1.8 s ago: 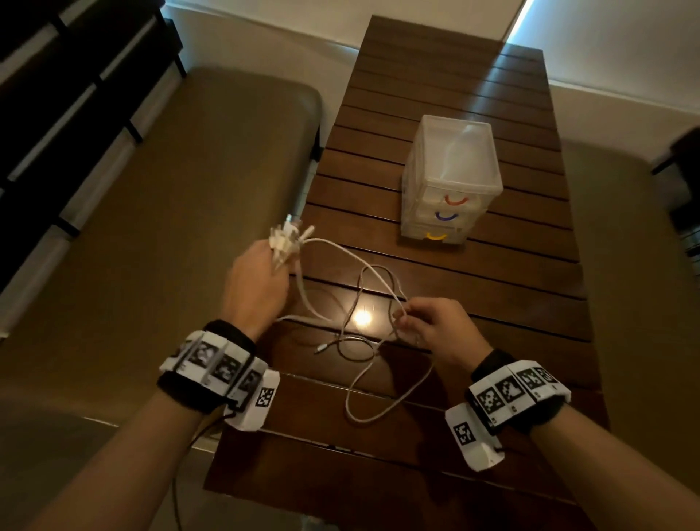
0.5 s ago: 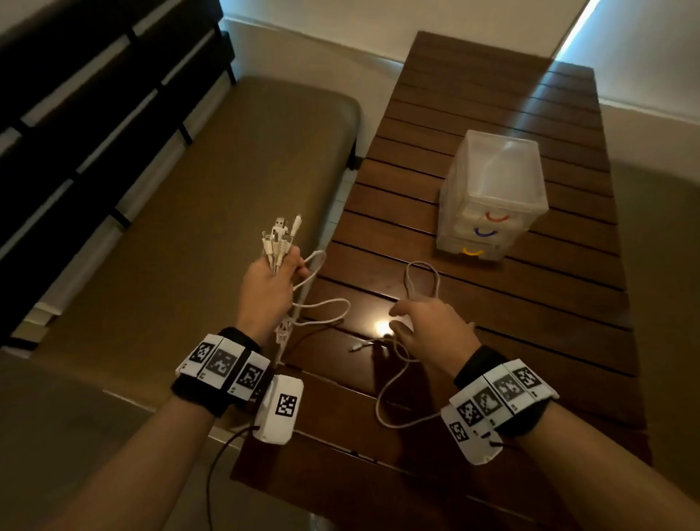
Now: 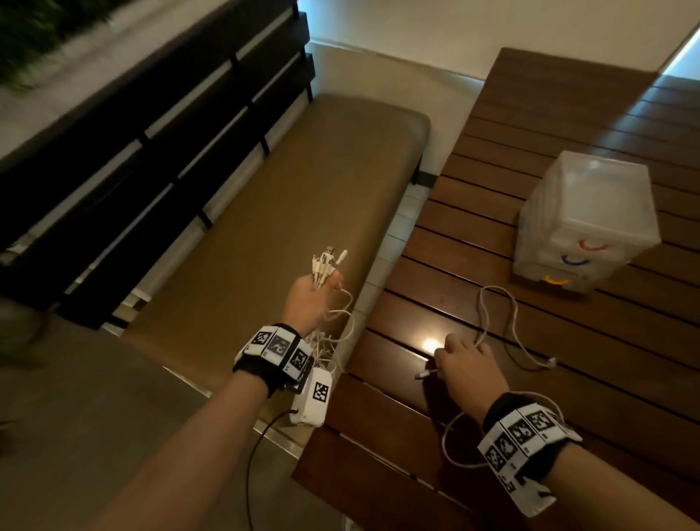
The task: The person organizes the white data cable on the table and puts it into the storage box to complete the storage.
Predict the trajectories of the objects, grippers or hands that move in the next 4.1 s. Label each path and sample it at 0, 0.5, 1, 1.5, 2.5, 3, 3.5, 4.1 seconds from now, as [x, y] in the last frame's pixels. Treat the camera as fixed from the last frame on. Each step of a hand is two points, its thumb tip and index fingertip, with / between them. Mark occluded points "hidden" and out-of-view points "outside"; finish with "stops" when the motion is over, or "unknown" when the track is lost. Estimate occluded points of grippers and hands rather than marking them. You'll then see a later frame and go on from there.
bundle of white data cables: [325, 272] [334, 260] [352, 281] [324, 258] [307, 274] [322, 272] [327, 277] [465, 353]
single white data cable: [481, 342] [417, 371] [453, 323] [430, 320] [421, 334] [434, 330] [285, 460] [523, 304]
left hand: [336, 271]/[345, 288] [355, 264]/[354, 291] [375, 279]/[389, 288] [347, 256]/[358, 248] [290, 207]/[322, 205] [355, 267]/[358, 263] [254, 200]/[298, 188] [466, 330]/[464, 309]
right hand: [441, 368]/[434, 358] [400, 278]/[391, 287] [360, 304]/[374, 249] [323, 310]/[294, 284] [294, 293]/[296, 312] [307, 301]/[302, 305] [275, 300]/[291, 312] [421, 351]/[414, 333]

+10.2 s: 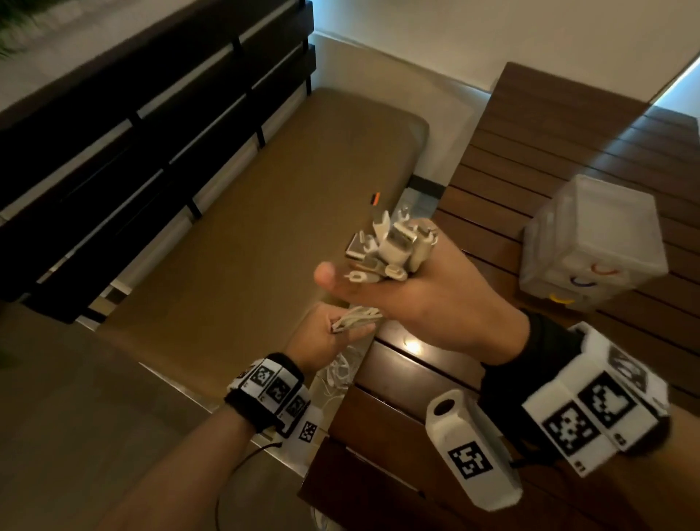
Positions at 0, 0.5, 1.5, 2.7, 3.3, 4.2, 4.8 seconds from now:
bundle of white data cables: [388, 254] [390, 181] [640, 354] outside outside [609, 383] [501, 324]
left hand: [377, 323]/[359, 329] [352, 352]/[341, 351] [476, 389]/[443, 389] outside/[654, 417] [650, 445]/[594, 428] [613, 392]/[541, 386] [466, 360]/[444, 349]
right hand: [320, 268]/[385, 291] [347, 193]/[403, 192] [622, 348]/[669, 405] outside outside [589, 381]/[573, 398] [504, 341]/[498, 343]

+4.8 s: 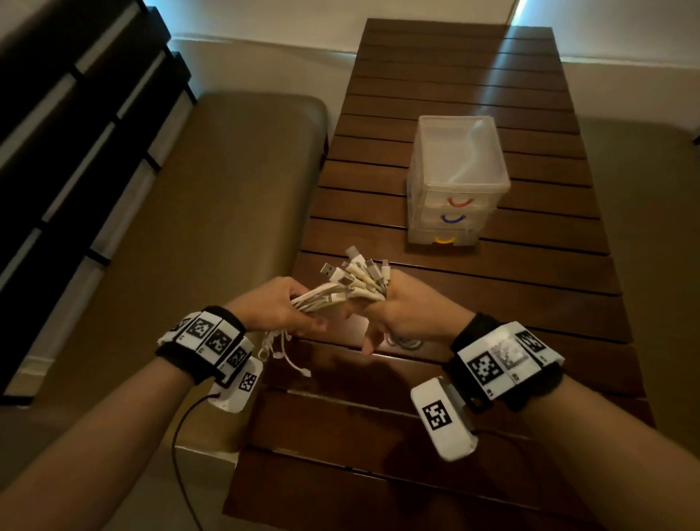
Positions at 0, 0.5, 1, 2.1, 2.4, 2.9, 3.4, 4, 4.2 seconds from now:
bundle of white data cables: [352, 287] [312, 313] [387, 293] [491, 279] [496, 276] [469, 261] [451, 246] [439, 245] [449, 251]
left hand: [331, 332]/[315, 328] [249, 326]/[253, 328] [283, 333]/[273, 342] [463, 301]/[427, 314] [433, 263]/[404, 317] [436, 261]/[430, 307] [355, 335]/[325, 336] [303, 339]/[285, 347] [317, 336]/[306, 339]
right hand: [348, 304]/[346, 308] [306, 327]/[317, 337] [385, 314]/[383, 304] [461, 311]/[458, 307] [451, 287]/[459, 293] [432, 253]/[410, 246] [420, 217]/[434, 254] [392, 252]/[426, 267] [408, 265]/[438, 278]

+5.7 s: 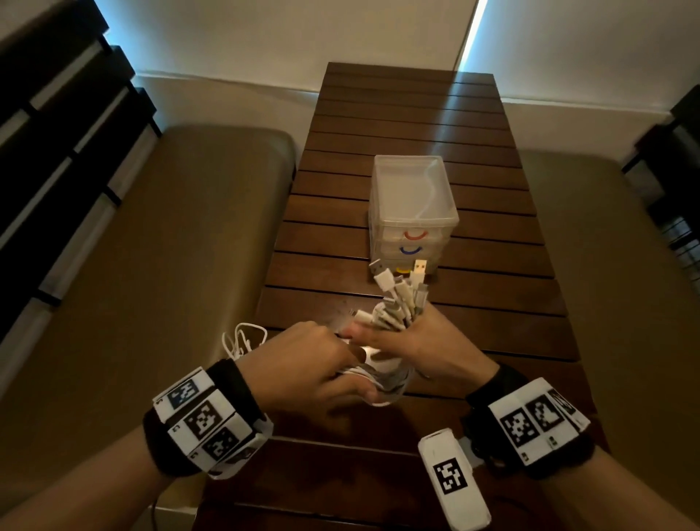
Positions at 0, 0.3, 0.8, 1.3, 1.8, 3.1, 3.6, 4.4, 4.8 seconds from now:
bundle of white data cables: [394, 315] [374, 334] [359, 356] [348, 348] [349, 308] [392, 315] [378, 316] [373, 314] [367, 310]
left hand: [380, 388]/[357, 378] [360, 372]/[357, 366] [362, 377]/[335, 369] [319, 388]/[321, 370] [261, 349]/[246, 362] [324, 351]/[292, 368] [344, 305]/[350, 360] [355, 327]/[361, 340] [375, 363]/[353, 315]
right hand: [349, 330]/[375, 337] [334, 378]/[343, 351] [339, 417]/[353, 394] [328, 382]/[339, 373] [318, 328]/[353, 327] [352, 335]/[381, 344] [355, 297]/[333, 301] [339, 301]/[321, 311] [327, 310]/[319, 315]

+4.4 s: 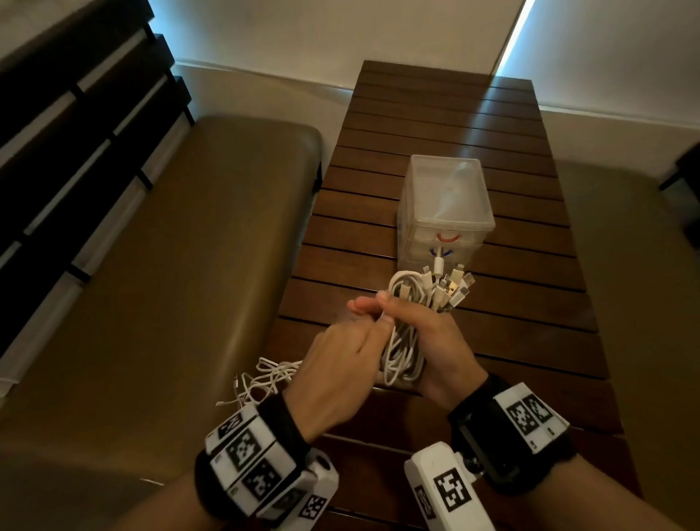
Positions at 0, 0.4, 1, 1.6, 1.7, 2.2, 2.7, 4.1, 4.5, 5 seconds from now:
bundle of white data cables: [411, 312] [408, 308] [384, 312] [349, 307] [348, 311] [365, 316] [407, 320] [353, 345] [352, 338] [353, 322]
left hand: [396, 323]/[396, 338] [415, 360]/[390, 312] [359, 395]/[365, 356] [251, 385]/[254, 389] [265, 392]/[267, 395] [340, 415]/[343, 329] [341, 385]/[311, 391] [338, 373]/[311, 360] [340, 354]/[327, 353] [342, 356]/[326, 364]
right hand: [380, 296]/[357, 305] [368, 304]/[359, 308] [359, 280]/[362, 308] [305, 296]/[328, 312] [303, 303]/[323, 317] [325, 303]/[352, 320] [368, 337]/[391, 339] [333, 411]/[336, 387] [334, 365]/[346, 362] [340, 361]/[351, 351]

